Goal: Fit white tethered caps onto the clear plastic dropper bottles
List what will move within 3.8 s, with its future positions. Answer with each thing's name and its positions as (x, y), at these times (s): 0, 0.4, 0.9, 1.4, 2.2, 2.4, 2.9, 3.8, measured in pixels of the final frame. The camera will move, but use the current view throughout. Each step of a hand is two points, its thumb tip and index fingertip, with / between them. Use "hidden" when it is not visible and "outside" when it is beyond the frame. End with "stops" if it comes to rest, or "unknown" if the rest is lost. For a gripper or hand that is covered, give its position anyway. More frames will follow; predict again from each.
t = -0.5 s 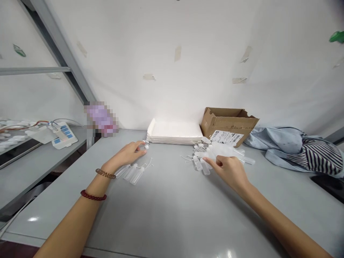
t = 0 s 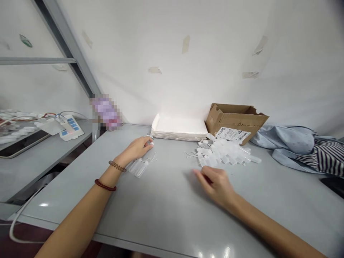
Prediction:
clear plastic dropper bottle: (142, 168) (142, 168) (145, 171) (193, 177) (192, 179) (191, 178) (190, 174) (193, 169)
white needle-tip cap: (152, 143) (151, 144) (148, 145) (177, 157) (183, 163) (186, 163) stops
left hand: (153, 145)/(154, 144) (152, 145)/(151, 147) (150, 145)/(149, 147) (178, 157)/(176, 161) (184, 159)/(180, 169) (187, 162)/(183, 172) (187, 165)/(185, 170) (188, 169)/(187, 167)
right hand: (196, 171)/(206, 185) (131, 178)/(148, 163) (142, 178)/(147, 163) (196, 187)/(190, 171) (199, 184)/(187, 173) (198, 183)/(186, 173) (199, 185)/(185, 178) (201, 175)/(193, 167)

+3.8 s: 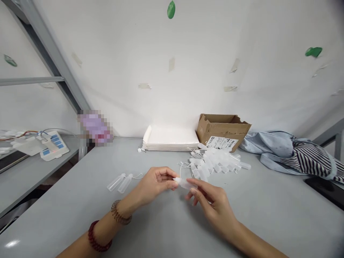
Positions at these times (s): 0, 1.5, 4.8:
left hand: (180, 183)/(179, 180) (183, 183)/(180, 195) (143, 154)/(145, 146)
right hand: (193, 189)/(185, 180) (197, 188)/(188, 182) (212, 172)/(207, 164)

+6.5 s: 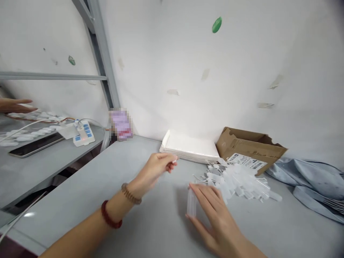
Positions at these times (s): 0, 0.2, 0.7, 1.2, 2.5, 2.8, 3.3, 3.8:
clear plastic dropper bottle: (192, 201) (210, 207) (210, 211) (211, 213) (216, 206) (216, 204) (212, 206) (218, 207)
white needle-tip cap: (175, 160) (199, 178) (207, 189) (207, 195) (206, 194) (206, 193) (204, 200) (208, 203)
left hand: (178, 155)/(179, 161) (199, 173)/(200, 173) (211, 187)/(203, 187) (210, 193)/(209, 195) (210, 197)/(209, 190) (208, 187)/(207, 189) (208, 189)/(202, 212) (211, 200)/(206, 210)
right hand: (192, 209)/(187, 184) (213, 219)/(208, 191) (211, 224)/(209, 195) (216, 222)/(213, 202) (223, 212)/(216, 227) (223, 209)/(211, 212) (224, 214)/(216, 200) (224, 211)/(215, 200)

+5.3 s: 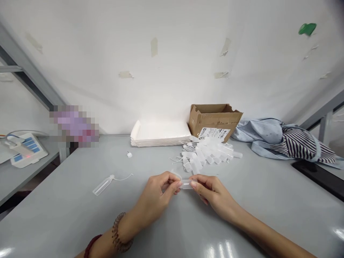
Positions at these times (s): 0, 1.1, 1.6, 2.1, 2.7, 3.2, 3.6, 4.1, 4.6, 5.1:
clear plastic dropper bottle: (187, 185) (197, 140) hidden hidden hidden hidden hidden hidden hidden hidden
clear plastic dropper bottle: (103, 185) (103, 185) (103, 185) (101, 189) (167, 187) (168, 184) (170, 187) (167, 188) (167, 184) (175, 179)
white needle-tip cap: (179, 185) (190, 137) hidden hidden hidden hidden hidden hidden hidden hidden
white needle-tip cap: (130, 155) (131, 156) (117, 149) (113, 142) (157, 168) (162, 174) (164, 174) (160, 177) (158, 176) (164, 175)
left hand: (181, 181)/(182, 188) (132, 157)/(136, 156) (120, 147)/(119, 147) (115, 139)/(115, 140) (160, 166)/(159, 167) (166, 171)/(168, 174) (166, 172)/(167, 173) (164, 173)/(165, 174) (162, 172)/(162, 174) (166, 174)/(165, 172)
right hand: (190, 182)/(188, 192) (191, 147)/(191, 146) (97, 204)/(114, 179) (92, 195)/(105, 171) (170, 195)/(163, 174) (173, 195)/(167, 173) (173, 198)/(169, 172) (171, 200)/(171, 169) (175, 194)/(172, 169) (178, 185)/(170, 173)

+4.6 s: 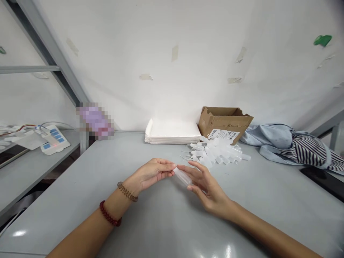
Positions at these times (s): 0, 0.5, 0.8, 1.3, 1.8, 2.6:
clear plastic dropper bottle: (183, 177) (189, 173) (188, 173) (192, 167) (192, 172) (193, 173)
white needle-tip cap: (175, 169) (180, 168) (180, 169) (183, 163) (183, 168) (186, 170)
left hand: (178, 166)/(177, 168) (182, 167)/(180, 166) (182, 170)/(178, 169) (176, 154)/(176, 165) (183, 164)/(178, 177) (187, 171)/(187, 176)
right hand: (190, 186)/(188, 163) (192, 179)/(185, 167) (190, 169)/(189, 186) (195, 174)/(190, 164) (194, 178)/(189, 168) (195, 164)/(197, 182)

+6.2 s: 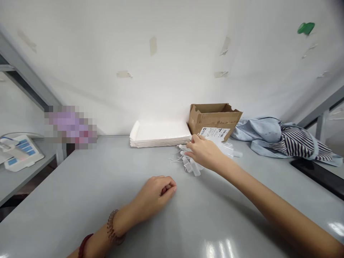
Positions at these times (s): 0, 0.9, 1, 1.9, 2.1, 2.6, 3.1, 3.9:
clear dropper bottle with tethered cap: hidden hidden (192, 143) (189, 169) (188, 170) (194, 167) (188, 175) (189, 174)
left hand: (174, 188)/(175, 196) (174, 189)/(175, 196) (174, 189)/(176, 196) (170, 170)/(172, 169) (169, 170)/(173, 171) (173, 179)/(175, 182) (169, 174)/(174, 178) (168, 175)/(174, 176)
right hand: (186, 152)/(190, 151) (190, 156)/(189, 154) (190, 156)/(189, 154) (192, 173)/(191, 169) (195, 178)/(193, 172) (199, 174)/(200, 171) (196, 181)/(194, 174) (197, 181)/(194, 174)

